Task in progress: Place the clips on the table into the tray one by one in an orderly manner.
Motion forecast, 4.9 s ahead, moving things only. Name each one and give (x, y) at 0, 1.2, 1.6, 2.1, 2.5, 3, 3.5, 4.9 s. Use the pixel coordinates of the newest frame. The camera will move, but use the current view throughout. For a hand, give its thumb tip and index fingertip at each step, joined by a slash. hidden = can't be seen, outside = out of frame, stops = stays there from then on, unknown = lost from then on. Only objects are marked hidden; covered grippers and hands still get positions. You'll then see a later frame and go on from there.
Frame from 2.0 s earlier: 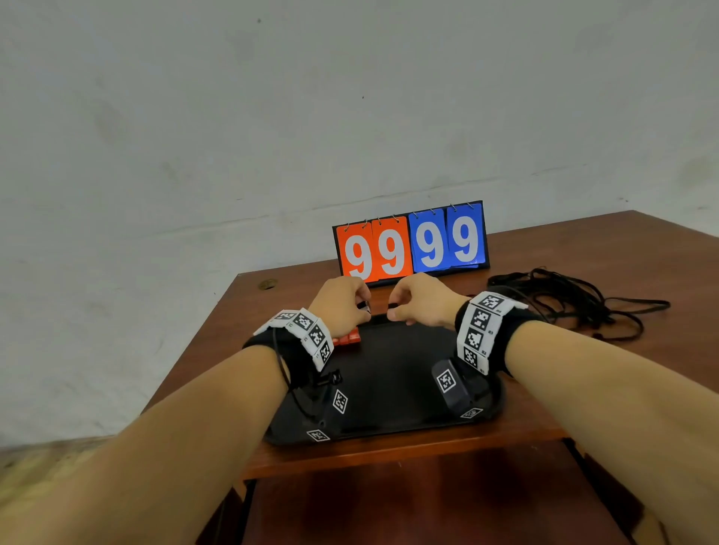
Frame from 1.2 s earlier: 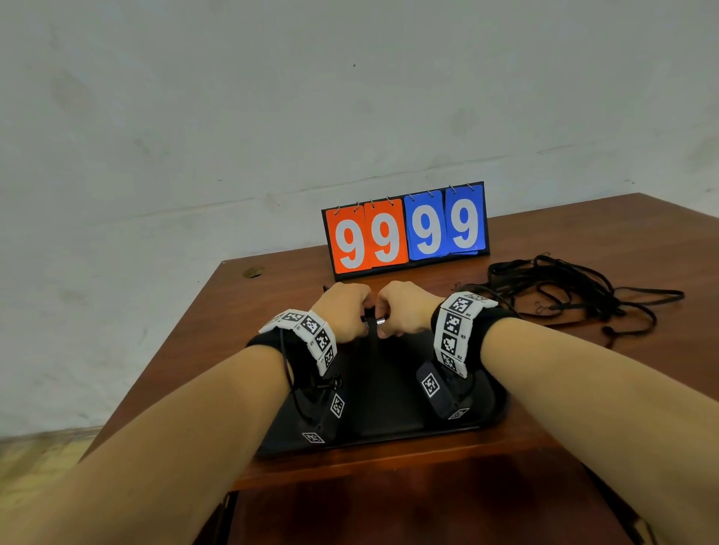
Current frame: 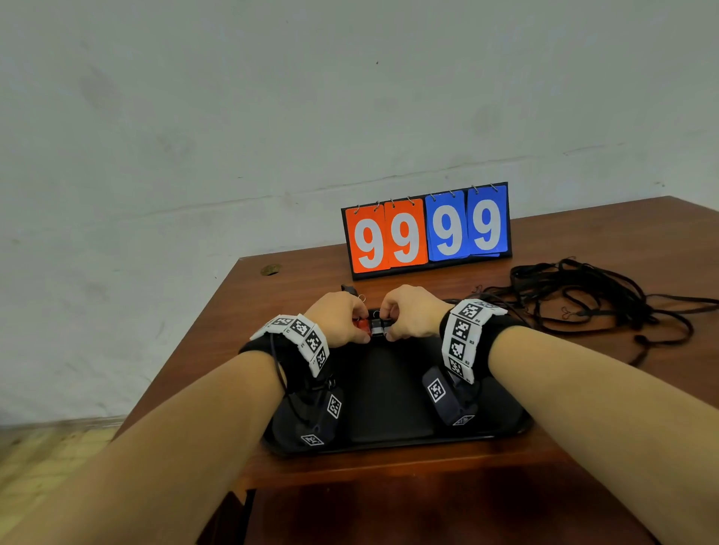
black clip: (349, 290) (346, 292) (342, 291) (338, 280) (384, 280) (429, 274) (430, 279) hidden
left hand: (369, 337)/(367, 311) (324, 298)/(330, 295) (309, 306)/(318, 304) (314, 298)/(321, 284) (377, 280)/(381, 274) (424, 285)/(424, 270) (420, 280)/(420, 272) (350, 318)/(354, 306)
right hand: (387, 338)/(383, 319) (360, 292)/(353, 288) (357, 300)/(346, 298) (352, 283)/(347, 289) (395, 282)/(394, 289) (431, 285)/(421, 273) (423, 290)/(426, 274) (398, 326)/(405, 320)

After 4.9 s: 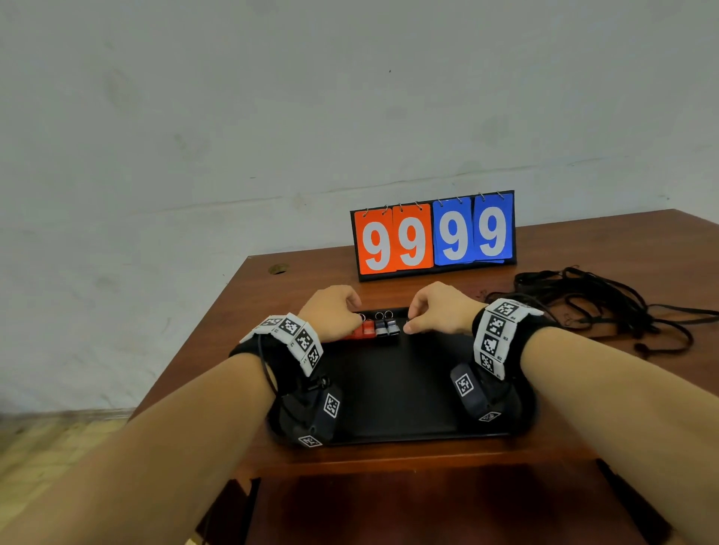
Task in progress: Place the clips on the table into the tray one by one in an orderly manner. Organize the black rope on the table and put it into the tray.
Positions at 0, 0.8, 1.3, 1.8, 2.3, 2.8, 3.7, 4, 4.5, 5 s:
black rope: hidden hidden hidden hidden hidden hidden (604, 333) (577, 328) (597, 295) (633, 289)
left hand: (357, 317)/(361, 305) (340, 340)/(349, 319) (336, 340)/(347, 320) (337, 338)/(346, 319) (353, 325)/(357, 305) (525, 307)/(525, 291) (569, 348)/(562, 337) (563, 342)/(560, 333) (586, 312)/(569, 281) (620, 269)/(619, 267)
right hand: (403, 326)/(411, 321) (420, 340)/(406, 319) (407, 339)/(395, 314) (397, 339)/(391, 316) (404, 319)/(404, 305) (586, 309)/(574, 291) (632, 336)/(608, 329) (603, 337)/(601, 333) (622, 307)/(598, 285) (653, 290)/(619, 274)

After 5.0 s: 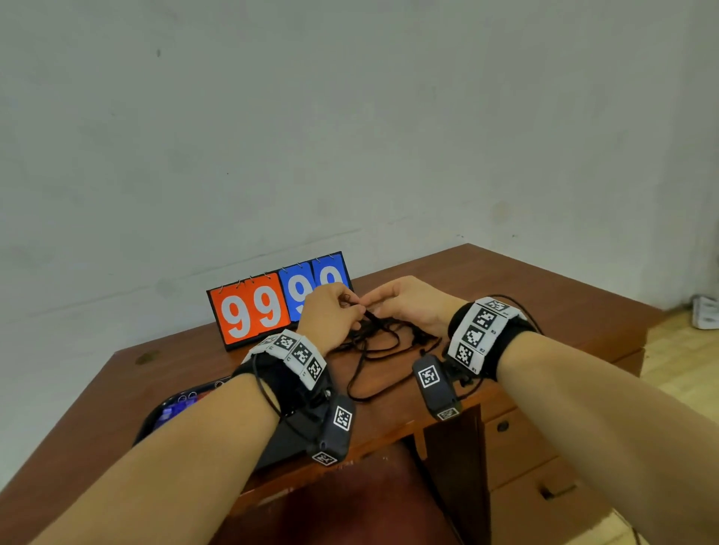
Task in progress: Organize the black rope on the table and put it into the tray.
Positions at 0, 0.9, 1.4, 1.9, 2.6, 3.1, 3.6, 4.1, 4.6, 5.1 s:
black rope: (368, 317) (297, 312) (243, 327) (201, 344) (203, 371) (230, 392) (233, 426) (234, 432) (314, 397) (314, 397)
left hand: (361, 305)/(360, 303) (217, 319)/(219, 319) (202, 349)/(200, 332) (185, 357)/(199, 365) (125, 398)/(141, 407) (126, 436)/(127, 438) (123, 451)/(117, 464) (121, 453)/(124, 456) (188, 399)/(193, 404) (316, 345)/(314, 352)
right hand: (378, 315)/(360, 308) (317, 311)/(315, 321) (260, 318)/(258, 326) (211, 336)/(213, 342) (286, 338)/(281, 347) (325, 354)/(328, 360) (328, 369)/(328, 373) (330, 378)/(330, 376) (362, 351)/(360, 348) (405, 326)/(401, 322)

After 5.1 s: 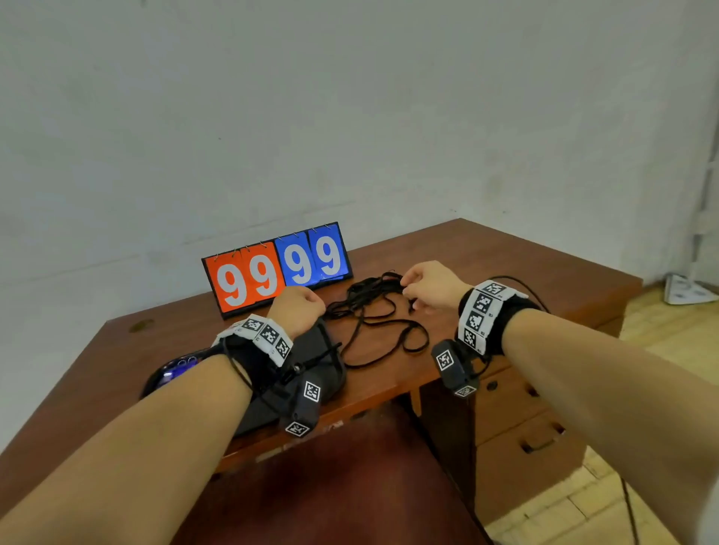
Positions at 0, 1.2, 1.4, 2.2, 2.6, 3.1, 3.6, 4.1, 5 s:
black rope: (388, 339) (369, 324) (383, 313) (390, 302) (389, 284) (342, 278) (294, 288) (250, 324) (257, 351)
left hand: (318, 308)/(315, 316) (333, 297)/(337, 300) (345, 291)/(350, 288) (368, 277)/(370, 278) (326, 267)/(333, 268) (241, 285)/(246, 284) (165, 309)/(171, 309) (60, 359)/(72, 359) (100, 397)/(110, 400)
right hand: (405, 291)/(401, 287) (376, 295)/(367, 297) (379, 292)/(370, 290) (373, 277)/(367, 278) (378, 277)/(370, 285) (387, 276)/(380, 279) (386, 281)/(381, 286) (350, 303)/(346, 308) (342, 325)/(340, 330)

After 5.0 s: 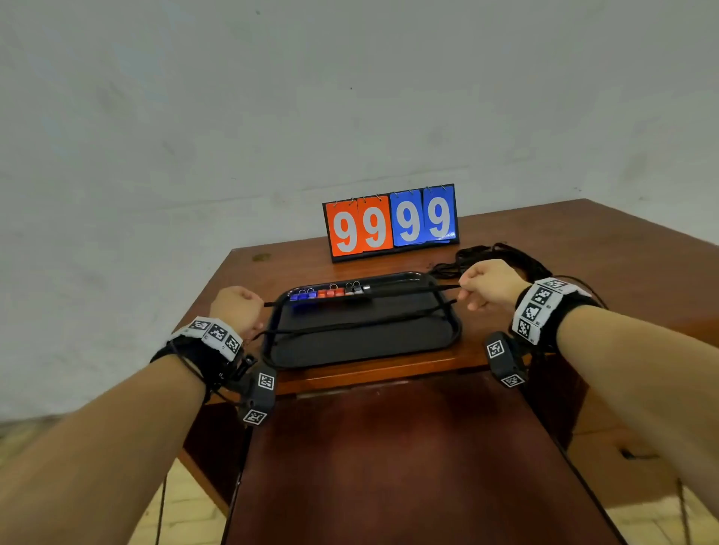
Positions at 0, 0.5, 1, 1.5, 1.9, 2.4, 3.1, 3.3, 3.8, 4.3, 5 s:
black rope: (363, 296) (360, 318) (359, 316) (359, 318) (360, 321) (446, 297) stops
black rope: hidden hidden hidden hidden hidden hidden (497, 256) (497, 256) (480, 264) (511, 268) (549, 253)
left hand: (253, 302)/(259, 306) (259, 320)/(265, 322) (261, 316)/(266, 320) (263, 321)/(269, 323) (264, 322)/(268, 324) (309, 281)/(315, 289) (465, 253)/(468, 260) (467, 253)/(470, 259) (443, 257)/(441, 264) (471, 262)/(474, 266) (506, 273)/(514, 244)
right hand: (465, 281)/(461, 285) (460, 297)/(457, 301) (455, 288)/(452, 294) (449, 290)/(446, 294) (451, 293)/(448, 296) (467, 275)/(464, 274) (536, 263)/(528, 258) (517, 272)/(509, 266) (486, 290)/(488, 290) (530, 277)/(522, 273) (557, 240)/(531, 231)

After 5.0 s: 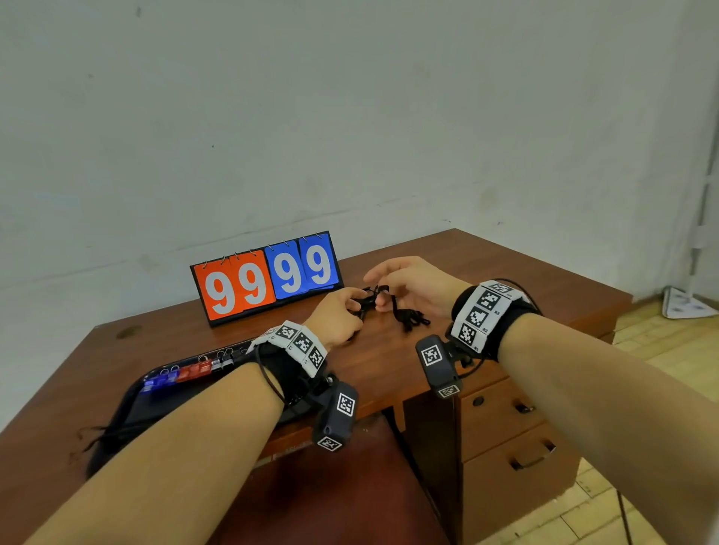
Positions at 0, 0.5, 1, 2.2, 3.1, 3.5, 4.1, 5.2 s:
black rope: (388, 301) (392, 300) (381, 301) (313, 284) (275, 310) (222, 332) (193, 388) (212, 398)
left hand: (358, 324)/(365, 293) (377, 313)/(375, 303) (350, 288)/(353, 294) (226, 296)/(230, 298) (154, 325)/(164, 328) (84, 356)/(95, 354) (49, 427)/(58, 427) (83, 440)/(88, 443)
right hand: (389, 290)/(366, 284) (398, 283)/(366, 272) (415, 301)/(397, 300) (382, 281)/(382, 295) (384, 298)/(375, 298) (343, 301)/(341, 306) (306, 349)/(305, 353) (316, 359)/(315, 361)

